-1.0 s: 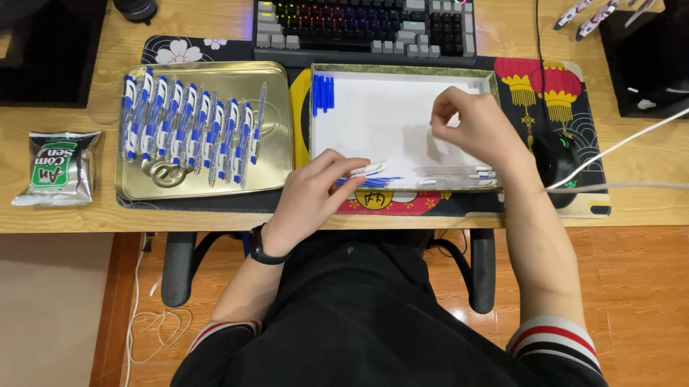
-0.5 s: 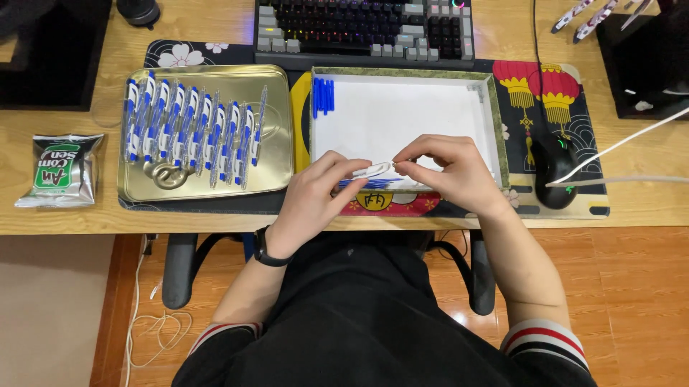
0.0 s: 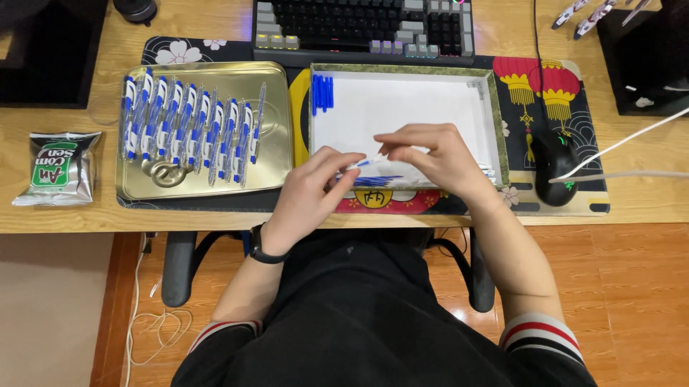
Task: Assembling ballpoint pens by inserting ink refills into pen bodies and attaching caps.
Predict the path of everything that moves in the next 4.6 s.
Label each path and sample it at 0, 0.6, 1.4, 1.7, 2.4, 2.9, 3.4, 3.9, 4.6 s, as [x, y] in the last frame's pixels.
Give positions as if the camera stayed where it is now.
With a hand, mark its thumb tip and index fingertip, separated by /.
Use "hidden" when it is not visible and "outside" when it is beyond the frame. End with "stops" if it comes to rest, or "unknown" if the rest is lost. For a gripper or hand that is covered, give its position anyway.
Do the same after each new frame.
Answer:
clear pen barrel with white and blue clip: [349, 168] [301, 133] [317, 140] [315, 139] [312, 137] [313, 137] [307, 139] [322, 158] [321, 159]
blue pen cap: hidden hidden hidden hidden [327, 93] [333, 93] [358, 114] [355, 133] [347, 142]
left hand: [354, 174]/[363, 159] [299, 142]/[305, 128] [313, 151]/[318, 137] [311, 150]/[315, 136] [309, 145]/[314, 134] [310, 148]/[314, 134] [307, 150]/[316, 115] [336, 160]/[338, 144] [334, 159]/[338, 146]
right hand: [379, 162]/[373, 147] [354, 179]/[362, 181] [380, 95]/[388, 88] [380, 94]/[390, 90] [356, 111]/[339, 96] [349, 101]/[345, 99] [359, 130]/[358, 112] [354, 136]/[357, 121] [361, 137]/[351, 130]

